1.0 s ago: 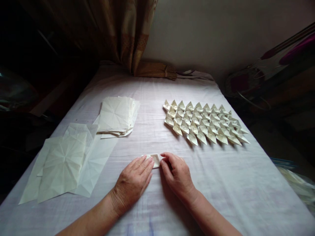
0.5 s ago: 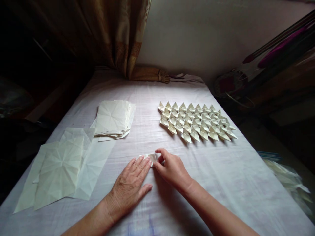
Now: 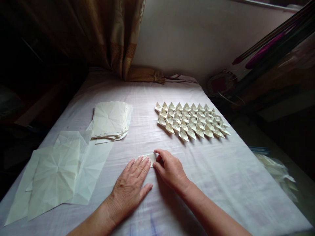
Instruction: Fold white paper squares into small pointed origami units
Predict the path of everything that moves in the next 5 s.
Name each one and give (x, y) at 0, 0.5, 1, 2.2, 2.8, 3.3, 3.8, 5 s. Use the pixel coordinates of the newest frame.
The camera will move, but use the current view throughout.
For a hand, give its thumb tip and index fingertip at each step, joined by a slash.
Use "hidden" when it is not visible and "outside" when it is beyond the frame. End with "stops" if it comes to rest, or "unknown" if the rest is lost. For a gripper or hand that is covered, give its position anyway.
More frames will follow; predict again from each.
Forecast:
left hand: (152, 183)/(152, 164) (151, 182)/(153, 165) (147, 180)/(151, 165) (142, 175)/(149, 173) (144, 161)/(143, 153) (147, 169)/(151, 162) (148, 173)/(152, 161) (143, 193)/(146, 168)
right hand: (157, 163)/(154, 153) (162, 167)/(156, 167) (157, 166)/(156, 167) (160, 171)/(154, 172) (157, 163)/(158, 168) (156, 161)/(158, 167) (156, 161)/(158, 164) (156, 184)/(150, 168)

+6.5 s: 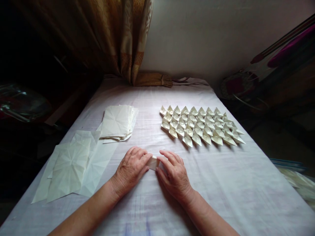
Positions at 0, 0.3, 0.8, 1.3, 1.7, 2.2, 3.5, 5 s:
small folded white paper: (153, 163) (155, 162) (153, 158) (152, 156) stops
left hand: (147, 164)/(152, 156) (151, 160)/(152, 162) (148, 162)/(150, 164) (149, 166)/(148, 168) (149, 163)/(146, 167) (148, 160)/(145, 165) (149, 160)/(145, 165) (147, 162)/(149, 163)
right hand: (160, 166)/(157, 158) (161, 169)/(157, 168) (157, 167)/(153, 166) (156, 165)/(155, 167) (158, 164)/(157, 167) (158, 162)/(158, 165) (156, 161)/(157, 164) (164, 165)/(156, 157)

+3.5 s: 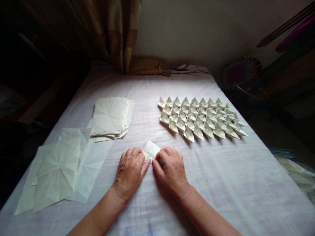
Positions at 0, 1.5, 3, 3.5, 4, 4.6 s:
small folded white paper: (151, 151) (152, 153) (143, 160) (143, 161) (143, 161) (148, 163)
left hand: (148, 159)/(144, 163) (146, 162)/(148, 163) (141, 181)/(149, 172) (142, 181)/(149, 173) (141, 175)/(148, 168) (147, 175)/(149, 173)
right hand: (155, 159)/(157, 162) (164, 163)/(155, 155) (150, 160)/(152, 164) (149, 159)/(152, 164) (150, 159)/(150, 161) (163, 170)/(154, 168)

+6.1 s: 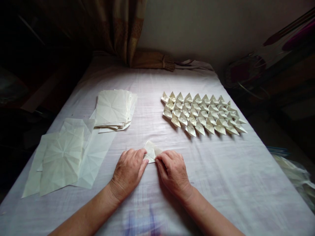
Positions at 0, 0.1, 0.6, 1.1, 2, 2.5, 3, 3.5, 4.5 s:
left hand: (145, 160)/(146, 155) (145, 159)/(146, 156) (146, 159)/(146, 156) (146, 159)/(145, 155) (147, 160)/(142, 156) (144, 159)/(147, 154) (146, 172)/(154, 166) (147, 172)/(154, 166) (146, 173)/(154, 168)
right hand: (158, 159)/(157, 163) (159, 159)/(158, 163) (155, 158)/(158, 163) (151, 158)/(157, 162) (154, 158)/(158, 163) (168, 153)/(158, 149) (159, 165)/(157, 167) (160, 157)/(161, 162) (160, 157)/(162, 162)

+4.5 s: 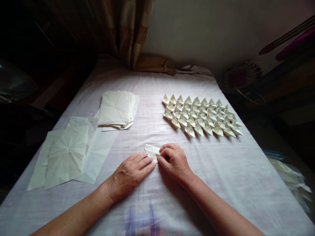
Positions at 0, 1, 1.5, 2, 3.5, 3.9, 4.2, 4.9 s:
small folded white paper: (153, 153) (153, 152) (155, 153) (156, 153) (155, 152) (156, 152) (159, 150) (160, 153)
left hand: (147, 170)/(154, 166) (149, 170)/(156, 165) (150, 171)/(157, 166) (151, 169)/(156, 166) (155, 160)/(157, 160) (152, 160)/(155, 162) (151, 154)/(155, 155) (155, 161)/(159, 153)
right hand: (160, 156)/(162, 160) (159, 157)/(162, 158) (160, 157)/(162, 154) (168, 153)/(167, 154) (158, 159)/(156, 159) (167, 155)/(164, 155) (172, 158)/(167, 158) (164, 161)/(160, 159)

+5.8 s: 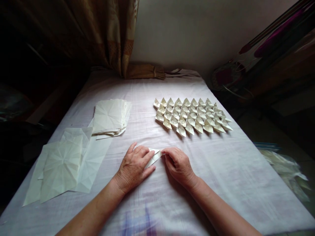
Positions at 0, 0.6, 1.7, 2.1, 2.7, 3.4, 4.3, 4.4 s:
left hand: (154, 165)/(155, 154) (149, 161)/(153, 155) (145, 162)/(147, 159) (144, 161)/(146, 160) (143, 161)/(145, 160) (143, 161)/(145, 160) (147, 162)/(150, 159) (147, 162)/(150, 159)
right hand: (168, 155)/(162, 154) (163, 155)/(159, 156) (158, 155)/(156, 157) stops

